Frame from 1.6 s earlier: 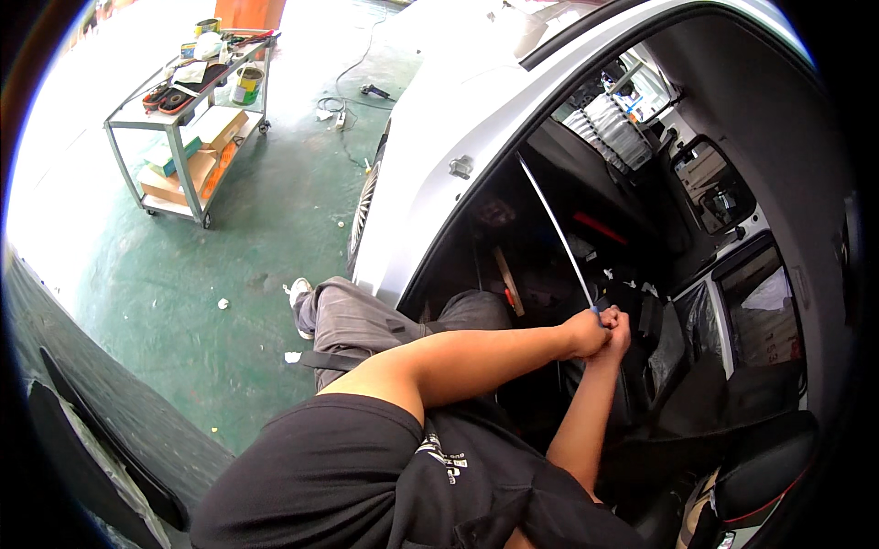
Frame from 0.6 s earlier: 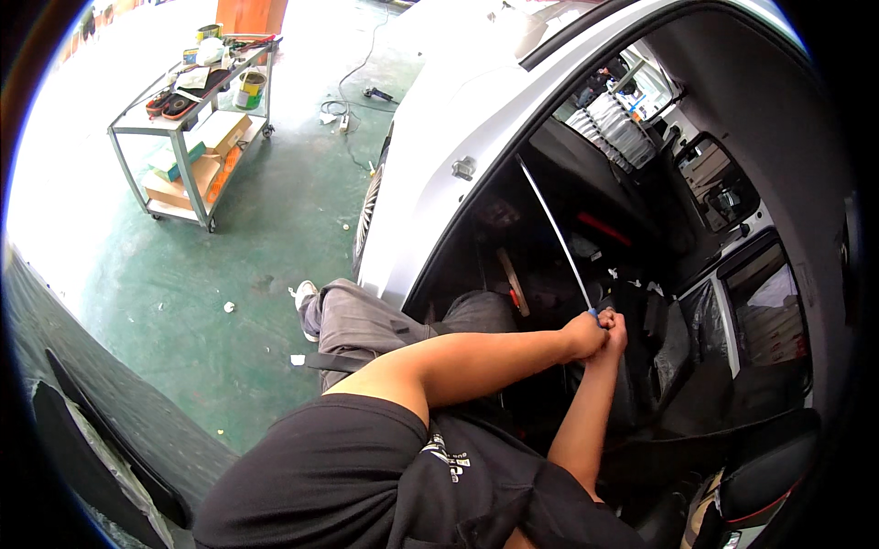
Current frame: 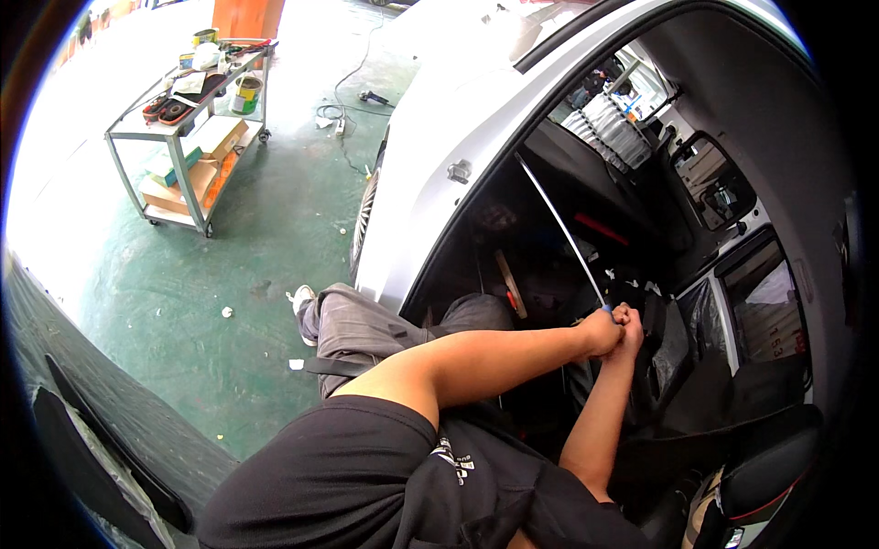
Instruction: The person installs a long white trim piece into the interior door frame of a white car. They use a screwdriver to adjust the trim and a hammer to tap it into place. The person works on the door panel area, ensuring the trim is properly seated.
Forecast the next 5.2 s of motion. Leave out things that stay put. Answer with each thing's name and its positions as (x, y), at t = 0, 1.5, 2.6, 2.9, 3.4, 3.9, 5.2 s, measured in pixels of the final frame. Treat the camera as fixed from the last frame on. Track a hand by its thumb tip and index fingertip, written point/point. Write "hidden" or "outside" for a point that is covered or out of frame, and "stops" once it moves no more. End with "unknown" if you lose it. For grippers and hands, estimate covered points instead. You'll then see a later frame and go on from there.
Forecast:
long metal rod with blue handle: (571, 240) (554, 247) (556, 241) (556, 240) (558, 240) (560, 236) (565, 237)
left hand: (622, 333)/(620, 337) (605, 333)/(595, 341) (597, 345)/(594, 345) (595, 355)/(600, 350) (606, 342)/(598, 345) (613, 334)/(607, 342) (619, 333)/(612, 342)
right hand: (626, 303)/(626, 312) (602, 308)/(601, 312) (606, 307)/(606, 314) (611, 308)/(609, 317) (611, 308)/(612, 317) (617, 307)/(617, 315) (623, 305)/(623, 314)

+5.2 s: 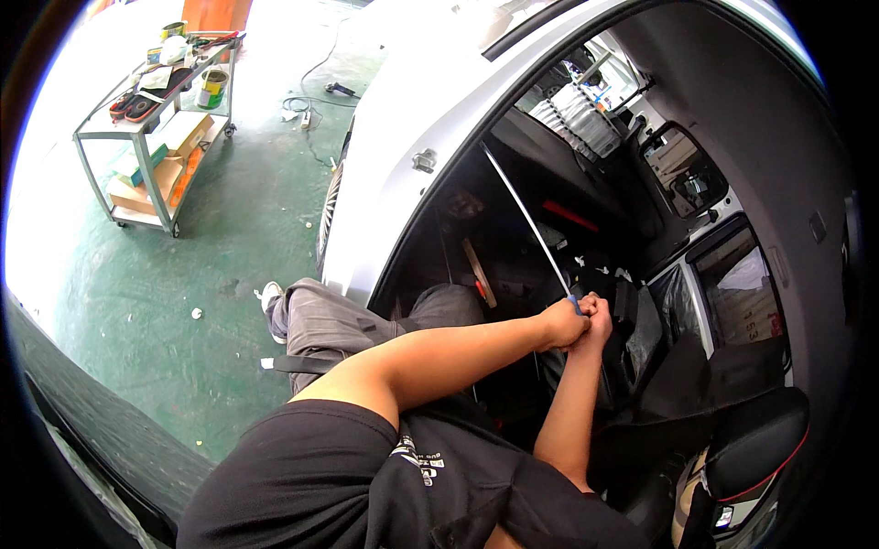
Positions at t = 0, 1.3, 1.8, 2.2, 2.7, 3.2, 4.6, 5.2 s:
long metal rod with blue handle: (533, 225) (521, 224) (525, 225) (525, 225) (524, 225) (512, 231) (530, 219) (535, 218)
left hand: (591, 321)/(584, 330) (568, 335)/(571, 334) (582, 324)/(577, 329) (584, 320)/(584, 320) (576, 325)/(574, 328) (548, 344)/(549, 340) (583, 321)/(584, 320) (596, 307)/(590, 314)
right hand: (594, 292)/(594, 301) (582, 293)/(583, 303) (587, 292)/(586, 301) (587, 292)/(586, 297) (584, 293)/(583, 300) (564, 298)/(564, 308) (592, 283)/(593, 292) (594, 281)/(596, 293)

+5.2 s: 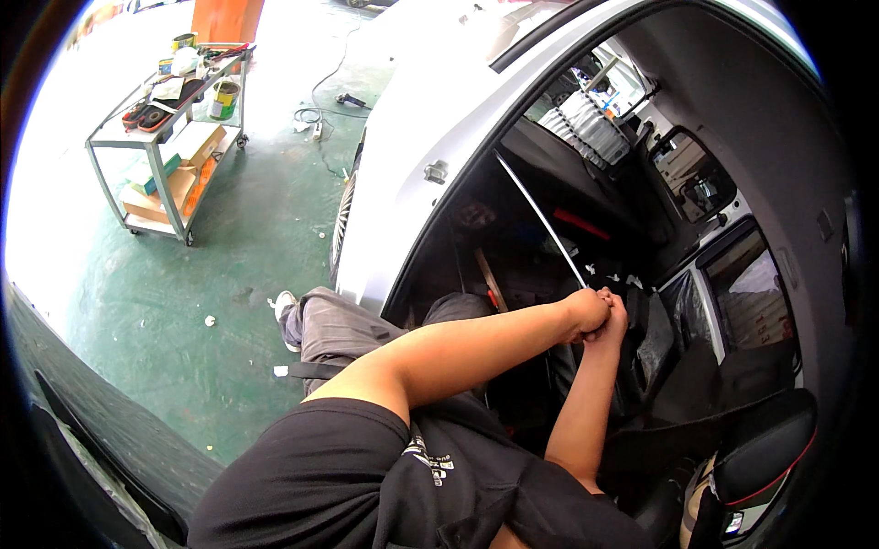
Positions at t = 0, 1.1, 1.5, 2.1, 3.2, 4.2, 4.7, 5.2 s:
long metal rod with blue handle: (548, 228) (549, 232) (547, 228) (548, 227) (544, 236) (541, 233) (524, 243) (519, 250)
left hand: (607, 315)/(602, 323) (605, 321)/(603, 326) (605, 319)/(603, 326) (612, 314)/(607, 321) (599, 324)/(594, 330) (601, 322)/(596, 328) (565, 348)/(562, 347) (558, 341)/(555, 345)
right hand: (606, 290)/(608, 301) (608, 294)/(607, 305) (606, 293)/(607, 304) (610, 290)/(611, 300) (602, 298)/(600, 300) (603, 298)/(601, 306) (572, 312)/(571, 311) (565, 314)/(563, 315)

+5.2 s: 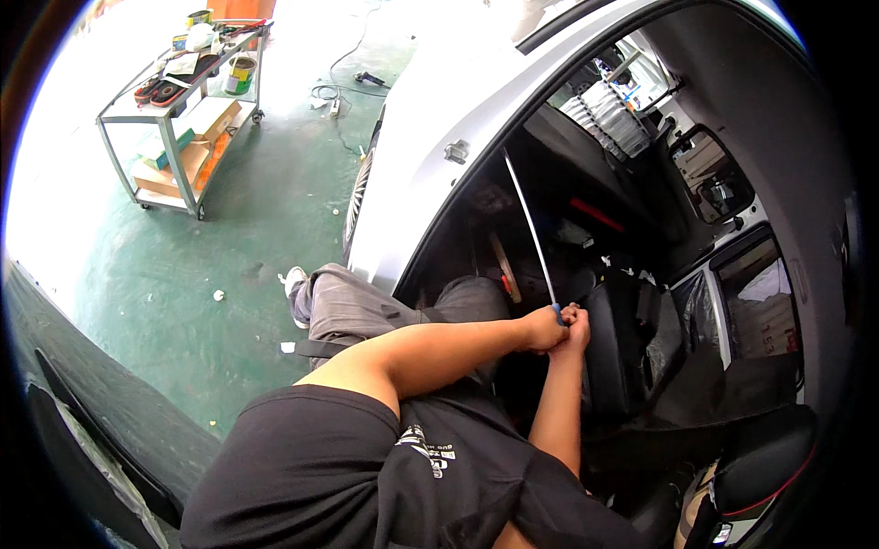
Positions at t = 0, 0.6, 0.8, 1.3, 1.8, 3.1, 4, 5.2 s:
long metal rod with blue handle: (536, 236) (548, 224) (550, 224) (545, 226) (541, 227) (539, 229) (545, 224) (544, 224)
left hand: (570, 331)/(567, 335) (596, 320)/(587, 331) (595, 325)/(586, 332) (584, 331)/(579, 333) (581, 324)/(570, 331) (578, 324)/(569, 330) (582, 332)/(576, 332) (584, 325)/(574, 329)
right hand: (578, 304)/(576, 305) (598, 297)/(596, 296) (598, 296)/(597, 297) (593, 295)/(592, 301) (585, 297)/(583, 297) (580, 299)/(578, 301) (588, 296)/(588, 298) (589, 295)/(589, 303)

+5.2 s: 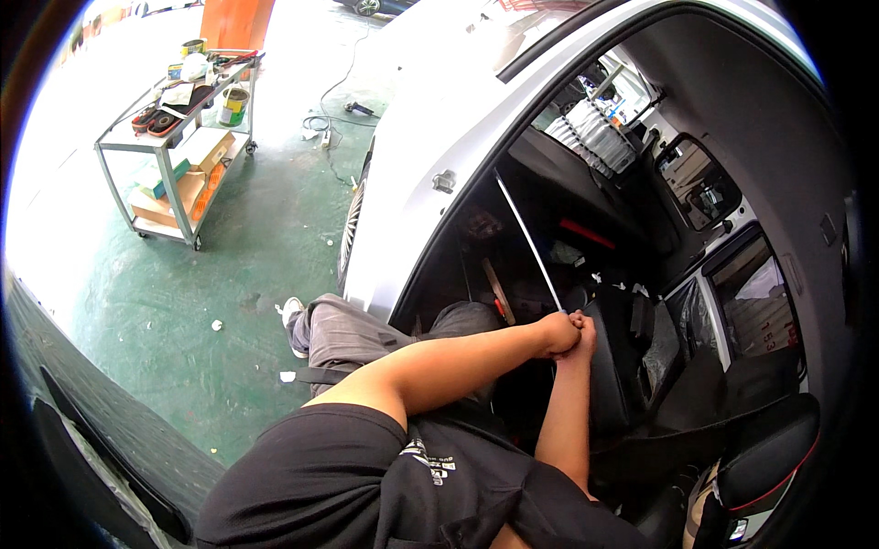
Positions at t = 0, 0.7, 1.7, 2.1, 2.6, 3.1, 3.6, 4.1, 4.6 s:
left hand: (576, 342)/(567, 346) (567, 336)/(559, 340) (585, 345)/(582, 344) (585, 340)/(581, 345) (584, 337)/(582, 340) (575, 352)/(575, 347) (584, 339)/(580, 344) (588, 339)/(589, 343) (585, 345)/(589, 345)

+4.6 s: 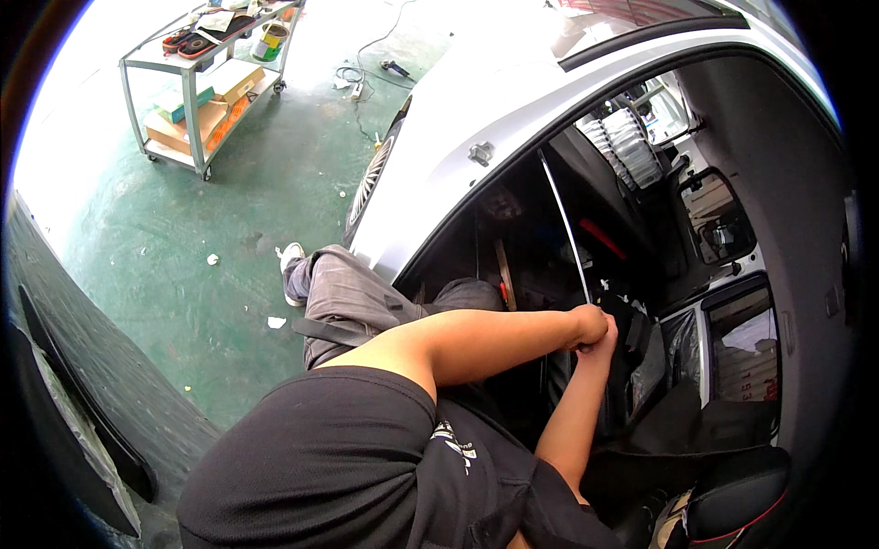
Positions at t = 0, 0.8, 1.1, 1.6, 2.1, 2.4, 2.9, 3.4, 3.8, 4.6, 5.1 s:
long metal rod with blue handle: (570, 236) (588, 234) (580, 228) (579, 230) (575, 238) (579, 230) (587, 231) (585, 229) (582, 232) (570, 240) (586, 231)
left hand: (586, 348)/(589, 348) (623, 337)/(622, 341) (599, 339)/(605, 338) (616, 333)/(610, 335) (608, 339)/(603, 340) (622, 331)/(616, 333) (617, 338)/(620, 333) (626, 330)/(618, 331) (625, 322)/(616, 332) (602, 336)/(595, 336) (630, 326)/(621, 334)
right hand: (602, 310)/(598, 314) (631, 309)/(628, 316) (624, 301)/(622, 311) (618, 306)/(616, 316) (616, 313)/(613, 318) (623, 304)/(620, 315) (628, 303)/(627, 313) (628, 305)/(624, 311) (624, 306)/(621, 312) (608, 312)/(605, 315) (630, 304)/(627, 315)

